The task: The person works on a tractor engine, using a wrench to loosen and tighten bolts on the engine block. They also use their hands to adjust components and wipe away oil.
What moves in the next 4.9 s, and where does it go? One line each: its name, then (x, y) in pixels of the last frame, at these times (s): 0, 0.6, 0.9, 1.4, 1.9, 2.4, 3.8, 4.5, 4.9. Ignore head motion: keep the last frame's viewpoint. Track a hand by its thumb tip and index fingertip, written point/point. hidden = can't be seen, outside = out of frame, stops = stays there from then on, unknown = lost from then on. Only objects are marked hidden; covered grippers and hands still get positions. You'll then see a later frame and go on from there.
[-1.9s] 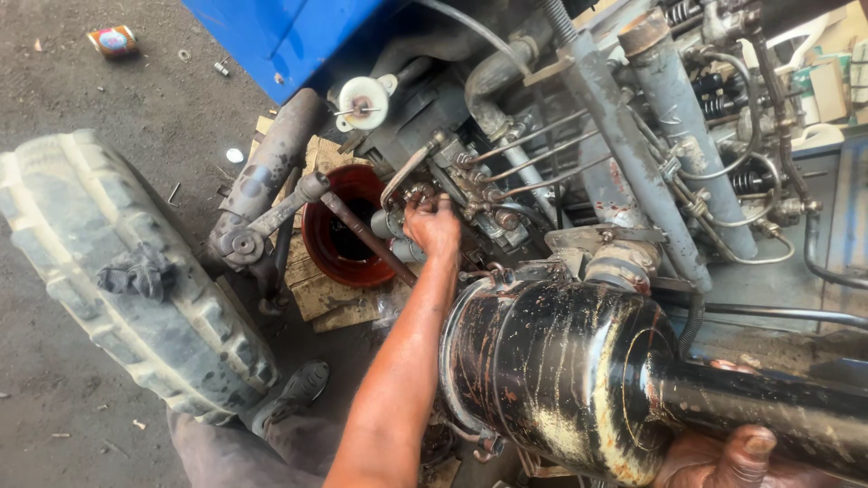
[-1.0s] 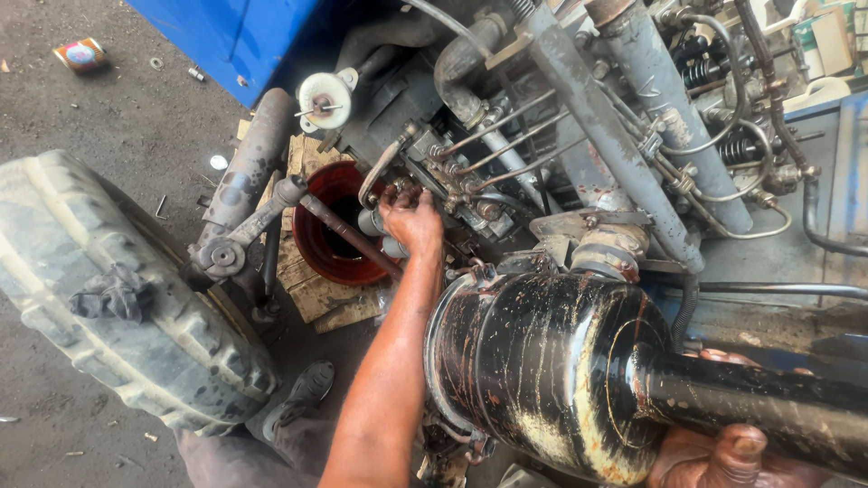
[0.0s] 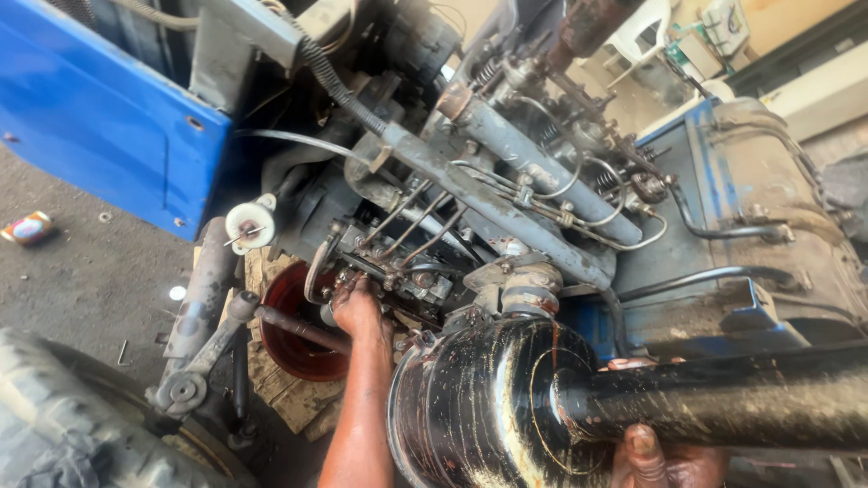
right hand: (632, 417)/(672, 371) (613, 420)/(680, 356) (597, 416)/(657, 361) (591, 416)/(641, 363) (591, 421)/(640, 369) (597, 418)/(646, 362) (605, 428)/(638, 378) (619, 427)/(664, 374) (636, 419)/(679, 363)

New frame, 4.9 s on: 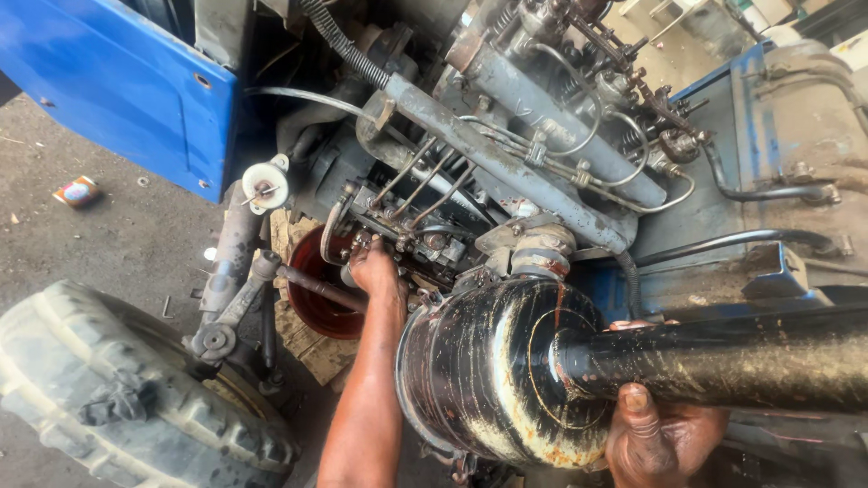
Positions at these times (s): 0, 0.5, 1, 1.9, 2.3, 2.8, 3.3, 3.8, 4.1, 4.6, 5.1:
left hand: (377, 240)/(372, 240) (382, 242)/(375, 240) (380, 239)/(376, 232) (359, 227)/(355, 230) (366, 230)/(357, 226) (363, 229)/(353, 227) (369, 228)/(364, 222) (371, 230)/(367, 221) (369, 229)/(361, 221) (369, 232)/(357, 225) (363, 232)/(355, 226)
right hand: (629, 386)/(681, 334) (629, 385)/(669, 345) (628, 386)/(670, 344) (627, 394)/(665, 344) (631, 393)/(672, 346) (632, 393)/(668, 352) (629, 378)/(642, 344) (649, 371)/(646, 348) (636, 388)/(670, 353) (627, 392)/(665, 365) (612, 392)/(648, 355)

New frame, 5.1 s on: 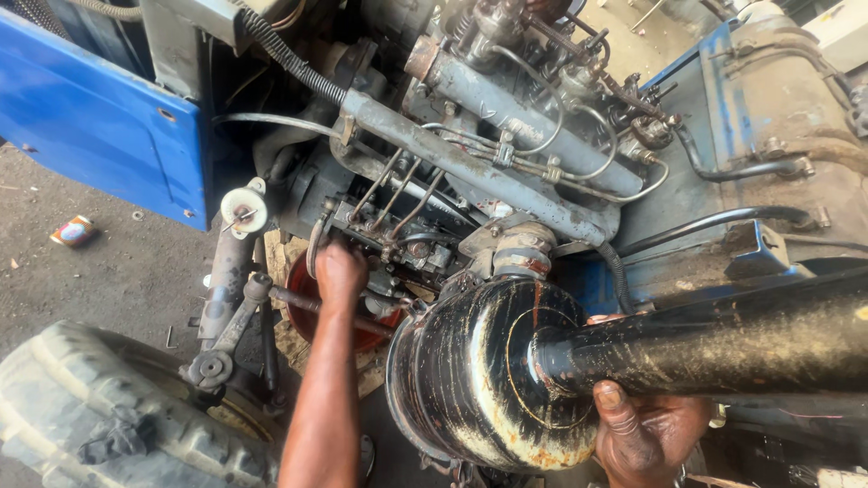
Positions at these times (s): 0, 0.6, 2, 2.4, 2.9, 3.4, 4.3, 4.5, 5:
left hand: (355, 246)/(346, 241) (348, 249)/(344, 237) (352, 247)/(347, 243) (350, 250)/(346, 242) (342, 246)/(347, 234) (352, 248)/(343, 236) (366, 254)/(354, 256) stops
right hand: (608, 388)/(642, 347) (602, 387)/(640, 343) (613, 393)/(646, 356) (610, 394)/(650, 345) (613, 396)/(651, 352) (616, 400)/(659, 348) (609, 402)/(642, 355) (610, 395)/(641, 365) (607, 396)/(640, 350)

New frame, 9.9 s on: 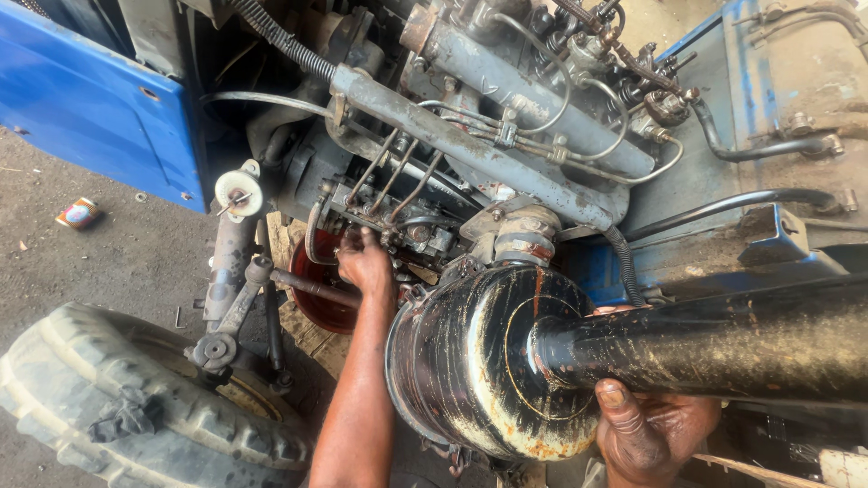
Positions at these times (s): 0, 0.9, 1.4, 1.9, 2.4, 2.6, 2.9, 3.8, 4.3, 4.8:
left hand: (364, 229)/(357, 232) (369, 230)/(364, 230) (366, 233)/(362, 235) (370, 234)/(363, 230) (352, 223)/(345, 222) (356, 231)/(335, 223) (351, 225)/(331, 224) (365, 219)/(357, 214) (397, 232)/(379, 225) (229, 426)/(231, 391)
right hand: (608, 385)/(657, 334) (616, 388)/(645, 355) (619, 387)/(645, 359) (617, 387)/(649, 359) (614, 384)/(657, 336) (618, 394)/(635, 370) (659, 374)/(637, 387) (630, 375)/(667, 338) unknown

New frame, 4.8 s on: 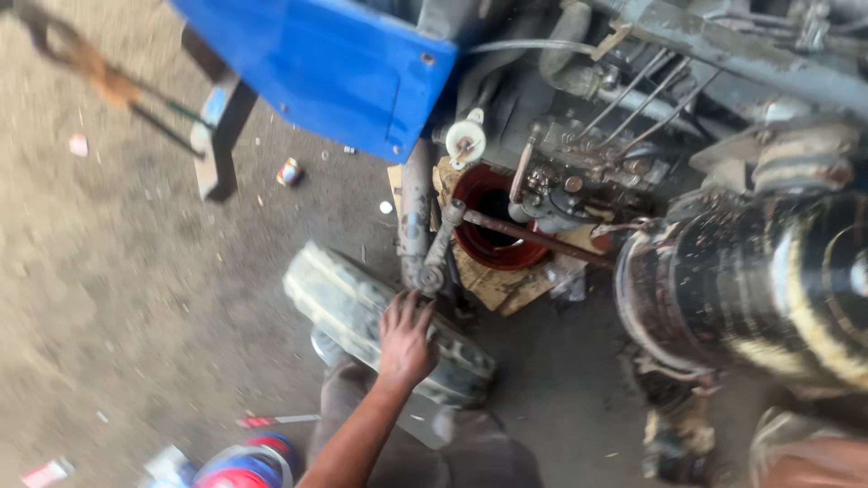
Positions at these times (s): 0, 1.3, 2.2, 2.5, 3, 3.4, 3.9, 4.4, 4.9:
small L-shaped metal hex key: (364, 253) (364, 253) (364, 253) (380, 253) (381, 248) (368, 232) (390, 270) (440, 360) (591, 192)
left hand: (433, 337)/(432, 310) (331, 243)/(337, 241) (364, 263)/(365, 262) (359, 263)/(366, 261) (359, 261)/(362, 256) (341, 244)/(344, 253) (340, 337)/(347, 339) (372, 284)/(383, 285) (376, 286)/(369, 278)
right hand: (690, 411)/(738, 420) (382, 328)/(389, 323) (358, 373)/(371, 370) (351, 380)/(368, 376) (347, 389)/(370, 384) (366, 339)/(382, 329) (357, 357)/(386, 334) (427, 348)/(425, 344) (530, 217)/(531, 211)

